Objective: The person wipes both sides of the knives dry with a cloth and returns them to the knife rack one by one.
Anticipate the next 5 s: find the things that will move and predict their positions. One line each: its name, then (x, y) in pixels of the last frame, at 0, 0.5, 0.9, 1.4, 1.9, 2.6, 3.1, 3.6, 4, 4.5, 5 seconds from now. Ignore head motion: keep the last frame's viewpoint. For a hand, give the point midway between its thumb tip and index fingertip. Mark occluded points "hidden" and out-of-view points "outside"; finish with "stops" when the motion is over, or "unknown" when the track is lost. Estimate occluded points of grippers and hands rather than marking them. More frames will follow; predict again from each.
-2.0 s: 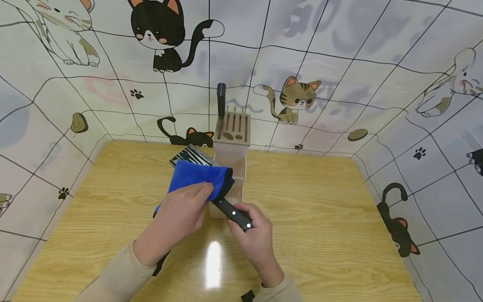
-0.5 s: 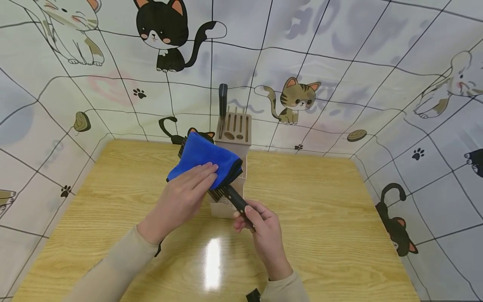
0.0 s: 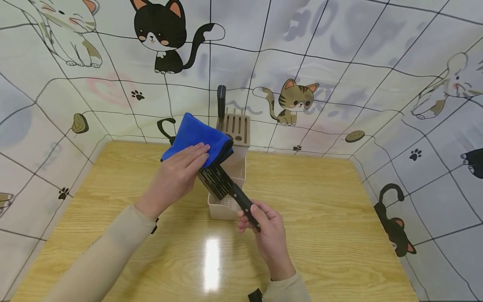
black cleaver: (223, 180) (226, 179) (229, 178) (230, 178) (227, 179) (229, 179) (234, 176) (237, 175) (239, 178) (241, 179) (246, 180)
blue cloth with black trim: (197, 143) (200, 143) (213, 161) (208, 157) (195, 149) (172, 148) (155, 152) (150, 160) (145, 171) (141, 178) (140, 181)
left hand: (206, 160) (210, 162) (224, 182) (218, 177) (204, 166) (167, 157) (152, 160) (150, 168) (149, 177) (151, 184) (154, 188)
right hand: (249, 204) (252, 204) (250, 200) (253, 201) (249, 204) (254, 204) (258, 201) (261, 201) (264, 203) (267, 204) (272, 205)

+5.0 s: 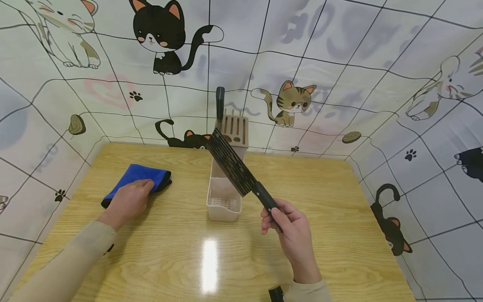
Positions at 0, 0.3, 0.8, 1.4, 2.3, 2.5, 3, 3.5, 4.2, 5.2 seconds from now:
black cleaver: (245, 180) (251, 176) (260, 171) (269, 165) (272, 162) (274, 159) (276, 151) (280, 143) (278, 134) (270, 123)
left hand: (152, 190) (154, 190) (177, 181) (206, 173) (216, 173) stops
right hand: (271, 206) (277, 204) (286, 199) (294, 192) (297, 187) (299, 184) (303, 171) (306, 155) (305, 133) (292, 111)

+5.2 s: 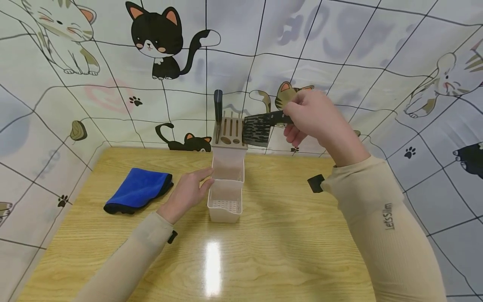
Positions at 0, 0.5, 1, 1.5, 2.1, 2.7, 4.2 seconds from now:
black cleaver: (268, 124) (262, 117) (258, 115) (252, 115) (250, 118) (246, 122) hidden
right hand: (289, 112) (281, 105) (270, 104) (262, 102) (258, 105) (253, 108) unknown

